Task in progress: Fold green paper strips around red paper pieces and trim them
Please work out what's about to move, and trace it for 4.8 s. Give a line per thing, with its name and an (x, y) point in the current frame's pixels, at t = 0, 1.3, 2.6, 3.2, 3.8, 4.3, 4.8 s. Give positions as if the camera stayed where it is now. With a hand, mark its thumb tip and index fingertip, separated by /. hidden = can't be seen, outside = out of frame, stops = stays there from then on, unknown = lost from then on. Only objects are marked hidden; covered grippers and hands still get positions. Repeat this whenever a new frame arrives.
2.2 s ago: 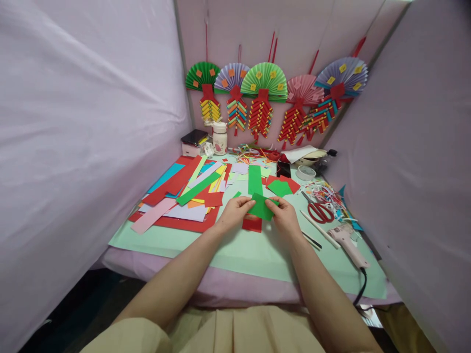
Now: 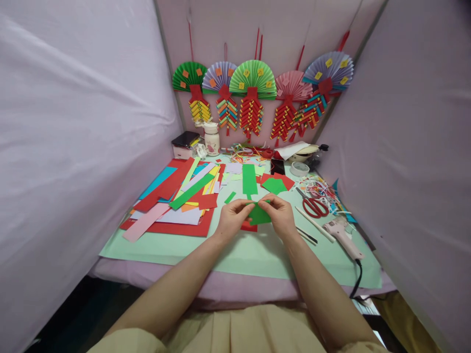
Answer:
green paper square: (260, 213) (251, 209) (259, 213) (254, 214) (261, 218) (251, 203) (249, 207)
right hand: (260, 203)/(260, 205) (273, 200)/(270, 199) (266, 204)/(265, 206) (267, 207)/(266, 208) (262, 204)/(262, 208) (258, 207)/(257, 202) (256, 211)/(255, 210)

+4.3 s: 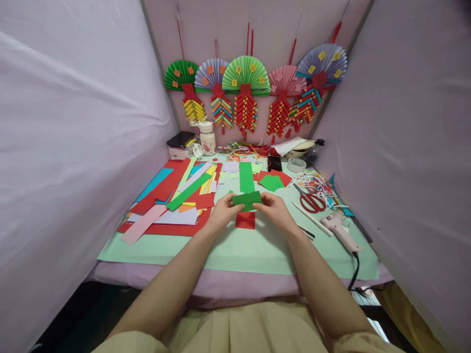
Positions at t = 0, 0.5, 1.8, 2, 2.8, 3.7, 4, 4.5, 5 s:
green paper square: (247, 201) (245, 205) (245, 211) (245, 208) (247, 209) (242, 198) (247, 199) (247, 200) (245, 203)
left hand: (246, 205)/(243, 200) (247, 209)/(248, 207) (243, 209)/(248, 209) (242, 207)/(248, 205) (241, 216)/(246, 212) (241, 201)/(234, 199) (244, 204)/(239, 202) stops
right hand: (254, 205)/(254, 200) (252, 209)/(252, 208) (250, 214)/(251, 216) (248, 213)/(251, 213) (251, 212)/(252, 212) (254, 198)/(252, 201) (251, 201)/(253, 206) stops

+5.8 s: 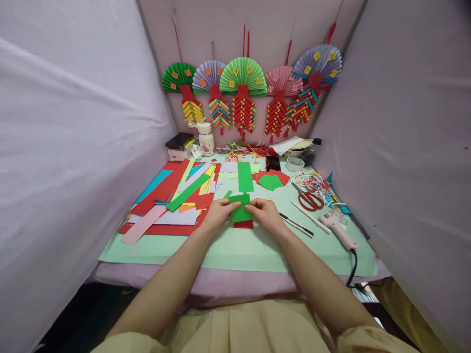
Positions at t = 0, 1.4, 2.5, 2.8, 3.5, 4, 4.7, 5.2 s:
green paper square: (241, 208) (235, 197) (237, 198) (237, 198) (240, 202) (246, 195) (251, 201) (250, 200)
left hand: (242, 203)/(241, 204) (233, 194)/(232, 194) (234, 194)/(234, 194) (234, 195)/(234, 193) (240, 197)/(240, 197) (248, 207)/(244, 207) stops
right hand: (246, 207)/(249, 211) (245, 206)/(243, 214) (238, 213)/(243, 221) (238, 214)/(244, 221) (246, 204)/(248, 205) (252, 199)/(254, 202) (259, 194)/(257, 199) (258, 194)/(258, 196)

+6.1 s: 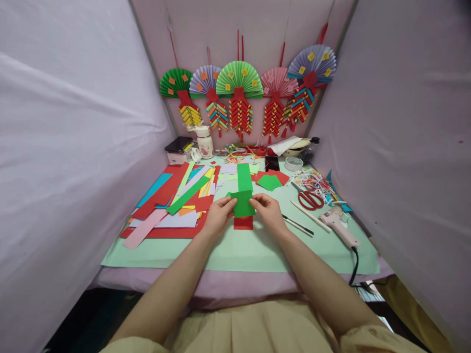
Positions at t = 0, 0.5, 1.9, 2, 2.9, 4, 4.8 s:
green paper square: (243, 204) (243, 204) (246, 215) (247, 216) (245, 208) stops
left hand: (238, 200)/(241, 199) (238, 199)/(241, 200) (245, 209)/(246, 211) (245, 210)/(246, 212) (245, 209)/(244, 210) (241, 205)/(236, 207) (240, 205)/(232, 209)
right hand: (250, 199)/(251, 202) (251, 199)/(251, 202) (250, 211)/(249, 213) (251, 213)/(249, 215) (248, 206)/(249, 207) stops

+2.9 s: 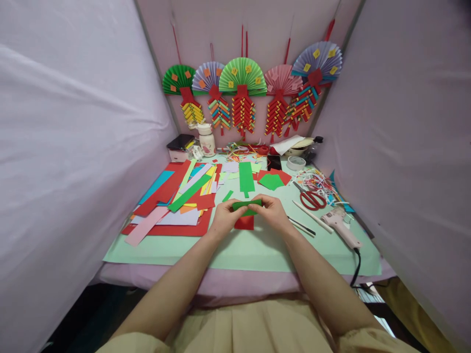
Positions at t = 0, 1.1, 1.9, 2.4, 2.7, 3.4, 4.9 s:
left hand: (247, 208)/(246, 209) (243, 204)/(238, 206) (242, 204)/(234, 208) (239, 202)/(235, 206) (237, 201)/(237, 202) (243, 204)/(240, 205) (240, 201)/(236, 206)

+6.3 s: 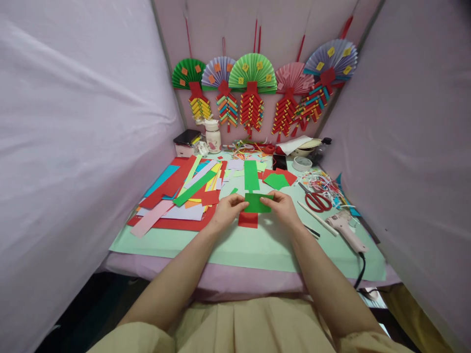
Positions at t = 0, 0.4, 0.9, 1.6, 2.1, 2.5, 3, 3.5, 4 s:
green paper square: (258, 203) (259, 200) (259, 200) (252, 211) (252, 203) (251, 199) (252, 204) (248, 216) (250, 216)
left hand: (248, 202)/(244, 203) (247, 201)/(245, 204) (245, 202)/(245, 205) (248, 207)/(248, 209) (248, 200)/(244, 204) (247, 197)/(241, 200) (239, 205)/(243, 205) (234, 208)/(241, 209) (243, 226)/(246, 224)
right hand: (260, 199)/(265, 203) (262, 197)/(267, 201) (262, 196)/(266, 199) (255, 206)/(255, 207) (261, 199)/(259, 201) (258, 198)/(258, 199) (260, 204)/(258, 206) (261, 220)/(257, 224) (260, 223)/(256, 225)

